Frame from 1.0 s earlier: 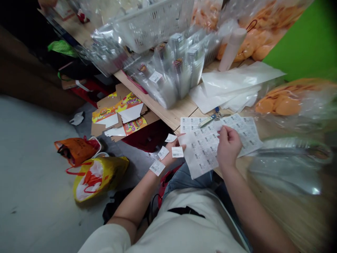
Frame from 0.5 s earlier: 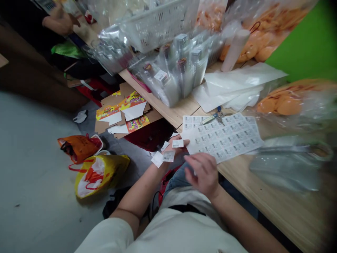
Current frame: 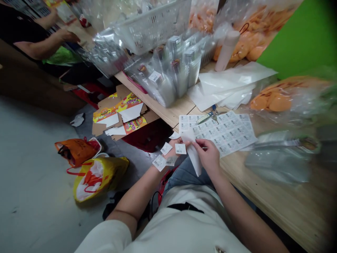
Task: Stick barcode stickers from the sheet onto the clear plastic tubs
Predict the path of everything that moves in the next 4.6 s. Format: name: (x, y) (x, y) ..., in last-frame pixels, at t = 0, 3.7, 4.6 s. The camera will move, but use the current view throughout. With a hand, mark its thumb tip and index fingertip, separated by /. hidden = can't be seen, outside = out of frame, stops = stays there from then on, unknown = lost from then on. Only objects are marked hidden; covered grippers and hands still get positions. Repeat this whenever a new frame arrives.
right hand: (195, 144)/(196, 142) (220, 147)/(218, 147) (207, 156)/(208, 151)

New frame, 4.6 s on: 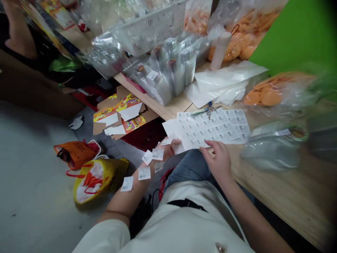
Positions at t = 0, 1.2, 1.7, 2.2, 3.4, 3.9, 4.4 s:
barcode sticker sheet: (206, 130) (212, 125) (207, 131) (208, 129) (209, 126) (212, 122) (209, 129)
left hand: (182, 142)/(186, 135) (191, 150)/(195, 133) unknown
right hand: (203, 149)/(205, 144) (194, 132)/(190, 126) (190, 154)/(184, 147) (192, 149)/(189, 140) (209, 130)/(205, 131) (183, 131)/(176, 127) (194, 136)/(194, 126)

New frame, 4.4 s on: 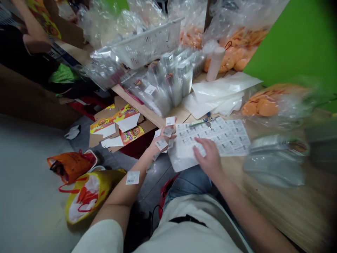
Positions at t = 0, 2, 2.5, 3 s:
right hand: (194, 151)/(194, 141) (191, 146)/(193, 144) (214, 140)/(209, 137) (215, 139)/(210, 136)

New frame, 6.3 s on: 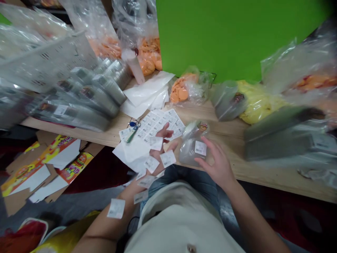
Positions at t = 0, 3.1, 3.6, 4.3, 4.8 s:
clear plastic tub: (194, 143) (224, 140) stops
clear plastic tub: hidden (194, 141) (238, 135) (235, 139) (233, 143)
white barcode sticker: (201, 148) hidden (221, 151) stops
white barcode sticker: hidden (174, 144) (189, 140) (210, 135) (195, 150)
white barcode sticker: (168, 159) (183, 162) (180, 163) (177, 164) (177, 162)
left hand: (178, 145)/(175, 133) (193, 154)/(192, 137) unknown
right hand: (195, 159)/(200, 139) (202, 154)/(207, 139) (230, 158)/(231, 145) (213, 137)/(211, 135) (198, 147)/(192, 135)

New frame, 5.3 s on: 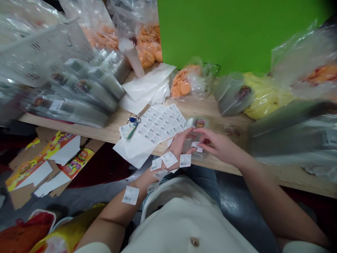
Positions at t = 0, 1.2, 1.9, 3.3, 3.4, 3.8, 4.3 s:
clear plastic tub: (197, 138) (198, 138) (197, 137) (223, 142) stops
white barcode sticker: (197, 147) (198, 147) (195, 145) (219, 151) (219, 151) hidden hidden
white barcode sticker: (185, 160) (182, 158) (185, 148) (213, 142) (221, 140) (200, 143) (199, 143)
left hand: (195, 150)/(193, 128) (194, 146)/(193, 127) (194, 139)/(191, 125) (192, 142)/(192, 131) (198, 151)/(196, 133) (195, 154)/(194, 131) (197, 145)/(194, 129)
right hand: (199, 144)/(191, 133) (201, 144)/(194, 128) (193, 155)/(195, 138) (219, 141)/(218, 143) (225, 137)/(225, 138) (205, 139)/(210, 130) (205, 141)/(211, 130)

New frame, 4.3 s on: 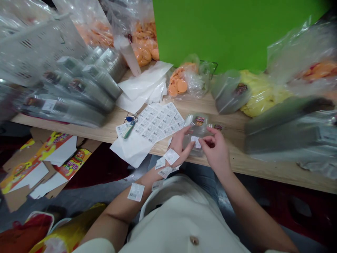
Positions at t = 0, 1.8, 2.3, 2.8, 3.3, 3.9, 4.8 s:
clear plastic tub: (197, 134) hidden hidden (217, 134) stops
clear plastic tub: hidden hidden (196, 135) (195, 134) (195, 133) (261, 141) hidden
white barcode sticker: (196, 142) hidden hidden hidden hidden (219, 146) hidden
white barcode sticker: hidden (176, 148) (197, 141) (195, 142) (199, 136) hidden hidden
right hand: (202, 139)/(208, 128) (193, 140)/(191, 140) (201, 137)/(204, 121) (200, 139)/(200, 124) (197, 147)/(200, 130) (253, 151)/(257, 134) (202, 137)/(198, 136)

